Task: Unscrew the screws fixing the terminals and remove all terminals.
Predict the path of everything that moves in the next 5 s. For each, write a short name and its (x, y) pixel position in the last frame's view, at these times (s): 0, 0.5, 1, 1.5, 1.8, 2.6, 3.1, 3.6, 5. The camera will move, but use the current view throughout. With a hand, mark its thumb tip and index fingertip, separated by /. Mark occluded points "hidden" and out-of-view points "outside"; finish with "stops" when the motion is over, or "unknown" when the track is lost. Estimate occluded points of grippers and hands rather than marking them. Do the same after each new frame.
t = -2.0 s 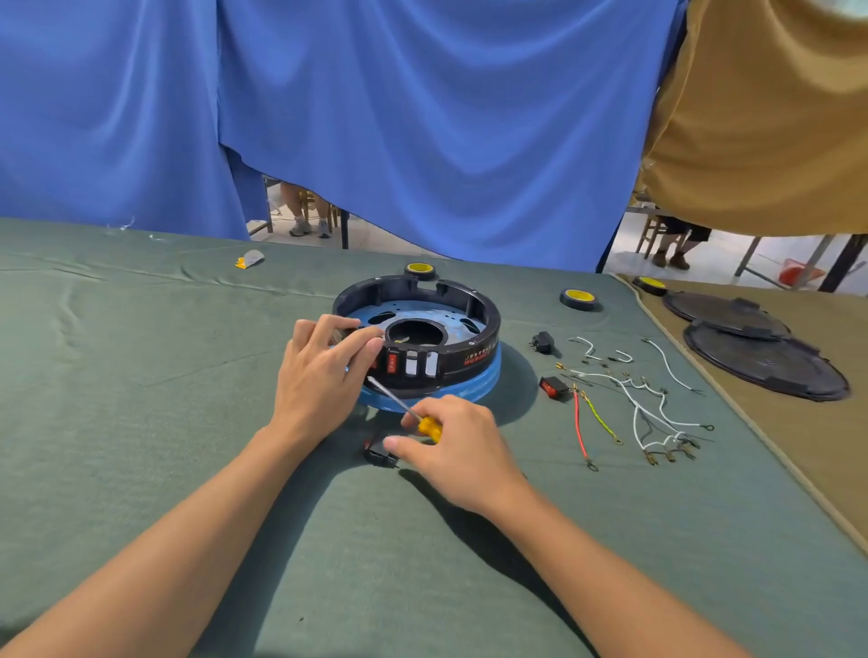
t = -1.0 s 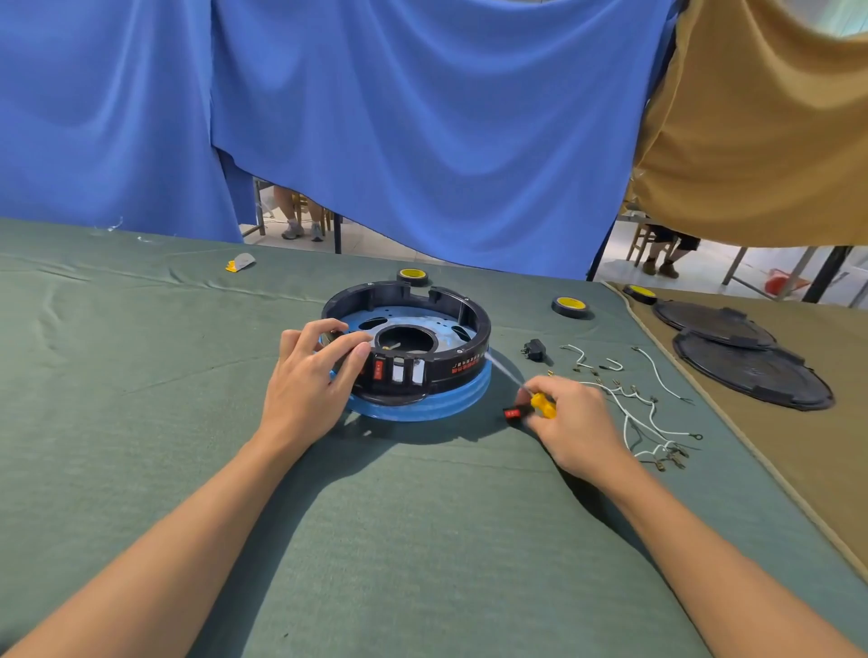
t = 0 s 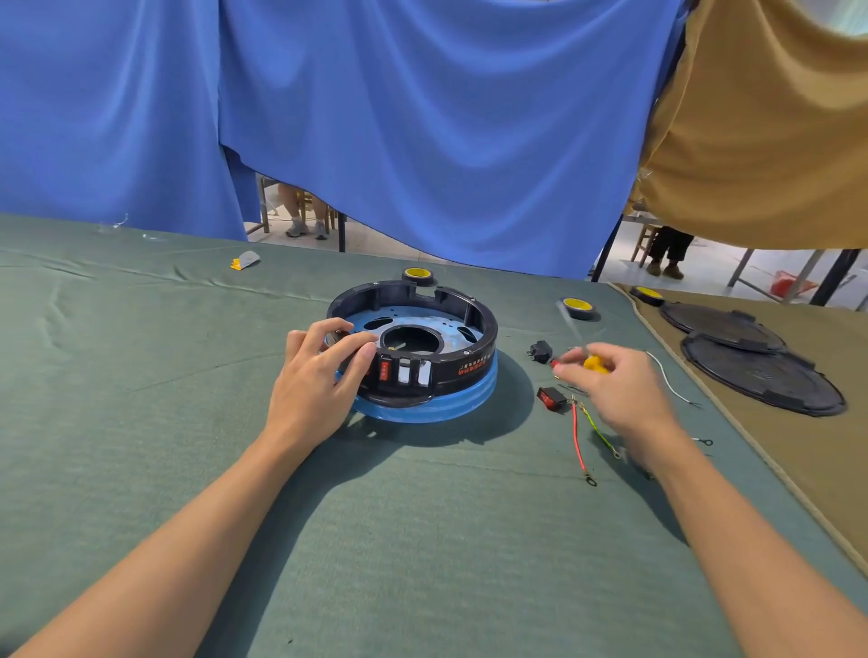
yellow-handled screwdriver: (591, 360) (538, 392) (542, 383) (533, 385) (521, 328) (441, 318) (413, 324) (402, 325) (391, 330)
red and black rocker switch: (557, 364) (533, 420) (524, 414) (515, 398) stops
red and black rocker switch: (385, 370) (385, 370) (385, 370) (385, 370) (385, 370) (341, 345) hidden hidden hidden
left hand: (368, 346)/(374, 337) (365, 345)/(374, 335) (365, 343)/(373, 334) (364, 344)/(373, 333) (359, 331)/(333, 314) (347, 316)/(353, 308) (351, 301)/(367, 295) (354, 298)/(371, 288) (355, 303)/(375, 294)
right hand: (552, 364)/(559, 367) (512, 410)/(522, 392) (507, 395)/(540, 408) (505, 397)/(520, 399) (492, 319)/(497, 334) (423, 314)/(419, 319) (403, 323)/(397, 326) (394, 319)/(386, 326) (395, 327)/(391, 345)

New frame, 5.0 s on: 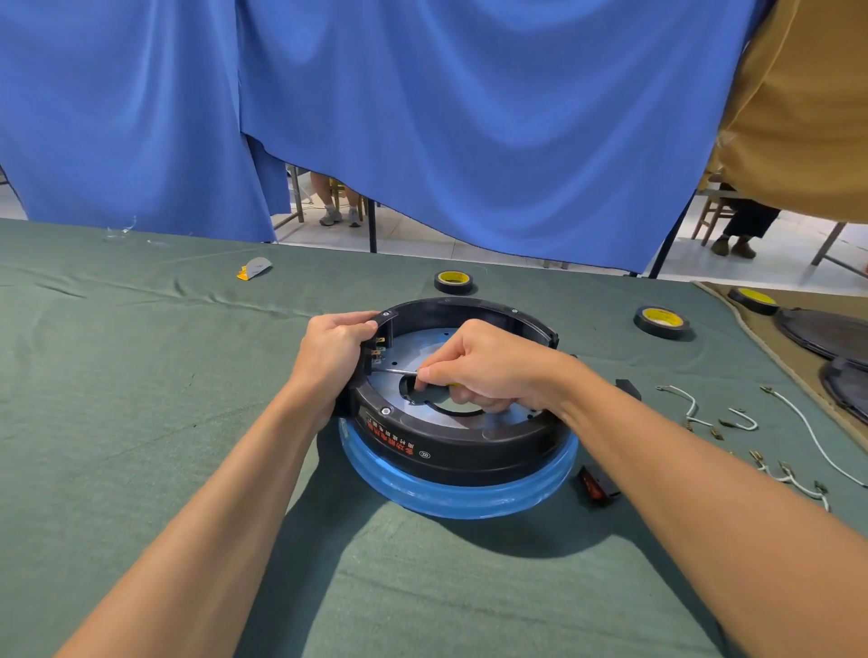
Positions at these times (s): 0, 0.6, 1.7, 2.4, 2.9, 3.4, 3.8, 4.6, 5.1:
yellow-handled screwdriver: (418, 374) (424, 370) (424, 371) (438, 363) (441, 371) (427, 375) (428, 377) (428, 379) (433, 366)
left hand: (372, 333)/(397, 322) (372, 331)/(395, 320) (373, 331)/(398, 322) (359, 316)/(386, 322) (364, 330)/(393, 352) (374, 338)/(398, 346) (371, 339)/(391, 360) stops
right hand: (424, 372)/(419, 395) (428, 367)/(443, 379) (427, 367)/(444, 382) (425, 355)/(434, 359) (430, 367)/(443, 373) (429, 373)/(443, 399) (430, 376)/(427, 398) (439, 380)/(473, 400) (429, 365)/(448, 378)

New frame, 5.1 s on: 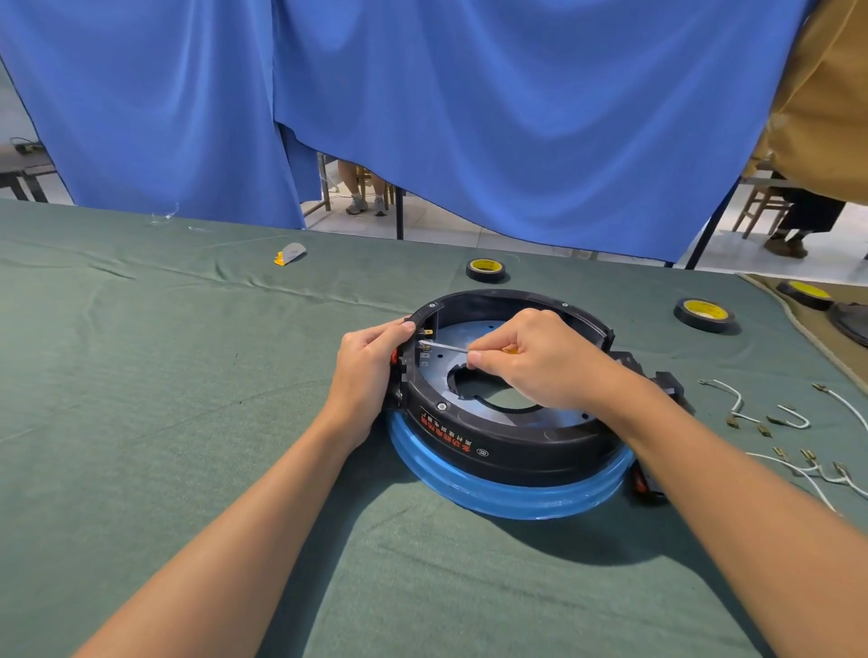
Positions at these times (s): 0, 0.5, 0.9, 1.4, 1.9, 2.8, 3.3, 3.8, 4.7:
round black and blue appliance base: (511, 402) (514, 404) (515, 404) (512, 403) (496, 403) (472, 407) (493, 409) (492, 408) (496, 414)
yellow-handled screwdriver: (472, 351) (476, 361) (476, 367) (469, 367) (553, 347) (590, 362) (485, 435) (475, 411) (457, 370)
red and black rocker switch: (397, 358) (397, 360) (398, 361) hidden hidden (397, 417) (424, 425) (433, 429) (442, 437)
left hand: (412, 324)/(435, 344) (409, 319)/(435, 344) (410, 322)/(425, 359) (409, 324)/(410, 367) (393, 339)/(412, 309) (380, 375)/(405, 364) (409, 387)/(419, 395) (421, 377)/(431, 372) (428, 383)/(441, 374)
right hand: (469, 351)/(486, 364) (478, 363)/(491, 381) (480, 367)/(496, 374) (475, 366)/(489, 378) (581, 373)/(589, 401) (604, 371)/(596, 394) (509, 436)/(512, 442) (494, 379)/(457, 390) (471, 336)/(452, 380)

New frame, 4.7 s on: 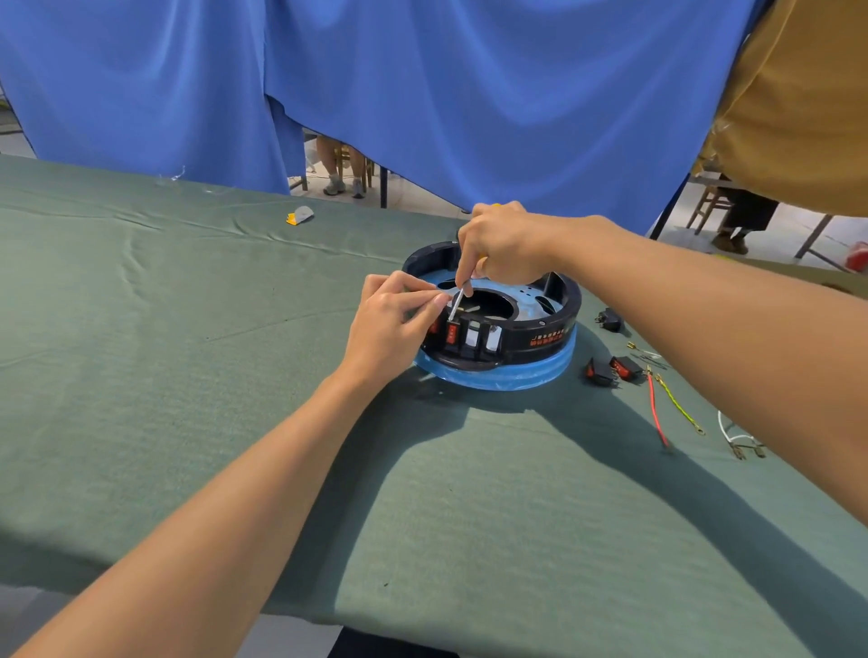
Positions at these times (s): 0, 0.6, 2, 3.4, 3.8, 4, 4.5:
yellow-handled screwdriver: (462, 288) (514, 331) (521, 357) (531, 355) (528, 353) (524, 353) (521, 348)
right hand: (474, 262)/(458, 295) (518, 339)/(518, 345) (513, 360)/(527, 378) (558, 309)/(559, 362) (544, 313)/(556, 369) (543, 315)/(554, 367) (542, 321)/(549, 367)

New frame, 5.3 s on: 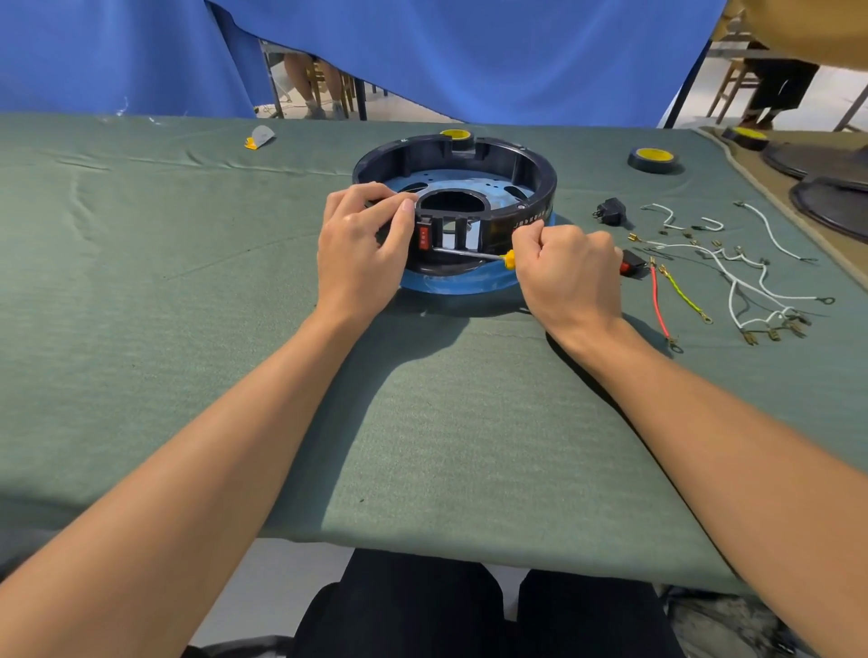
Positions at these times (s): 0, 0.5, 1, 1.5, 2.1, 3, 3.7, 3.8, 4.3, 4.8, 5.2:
round black and blue appliance base: (454, 213) (453, 213) (452, 214) (445, 209) (445, 209) (421, 214) stops
yellow-handled screwdriver: (503, 258) (505, 249) (503, 232) (504, 214) (518, 222) (545, 143) (479, 170) (489, 170) (493, 290) (551, 266) (542, 276)
red and black rocker switch: (425, 236) (426, 238) (427, 239) (430, 235) (444, 235) (503, 222) (499, 218) (497, 220) (509, 216) (518, 220) (522, 208)
left hand: (402, 197)/(415, 196) (405, 198)/(414, 198) (401, 198)/(414, 201) (404, 196)/(415, 190) (408, 213)/(416, 190) (472, 220)/(467, 205) (471, 221)/(466, 207) (471, 221)/(464, 212) (473, 221)/(464, 215) (470, 218)/(463, 209) (469, 218)/(460, 206)
right hand: (538, 219)/(536, 271) (522, 220)/(538, 265) (532, 193)/(529, 249) (530, 164)/(539, 229) (520, 211)/(531, 245) (546, 97)/(575, 130) (463, 142)/(500, 139) (474, 159)/(504, 165) (484, 301)/(493, 291) (540, 246)/(537, 238) (526, 254)/(524, 258)

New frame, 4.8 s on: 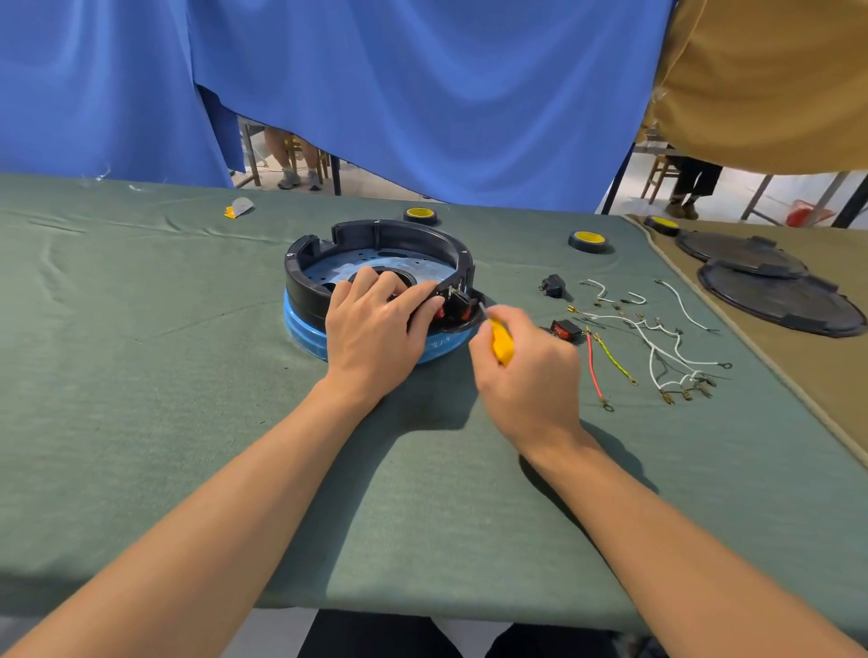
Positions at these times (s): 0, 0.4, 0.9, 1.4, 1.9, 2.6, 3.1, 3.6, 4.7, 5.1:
yellow-handled screwdriver: (499, 336) (491, 346) (470, 352) (482, 351) (522, 327) (506, 251) (476, 278) (561, 326) (496, 257) (453, 297)
red and black rocker switch: (462, 308) (464, 302) (465, 296) (472, 297) (464, 291) (464, 291) (454, 287) (552, 361) (543, 361) hidden
left hand: (430, 293)/(424, 284) (429, 293)/(422, 282) (434, 286)/(424, 285) (443, 285)/(430, 286) (444, 285)/(430, 285) (407, 286)/(407, 275) (407, 290)/(404, 275) (406, 289)/(405, 276) (393, 297)/(403, 283) (370, 285)/(377, 263)
right hand: (489, 320)/(487, 312) (477, 327)/(476, 330) (470, 331)/(474, 353) (472, 329)/(474, 344) (519, 302)/(518, 313) (489, 251)/(501, 271) (443, 285)/(469, 303) (542, 357)/(547, 353) (461, 244)/(478, 283) (421, 295)/(423, 270)

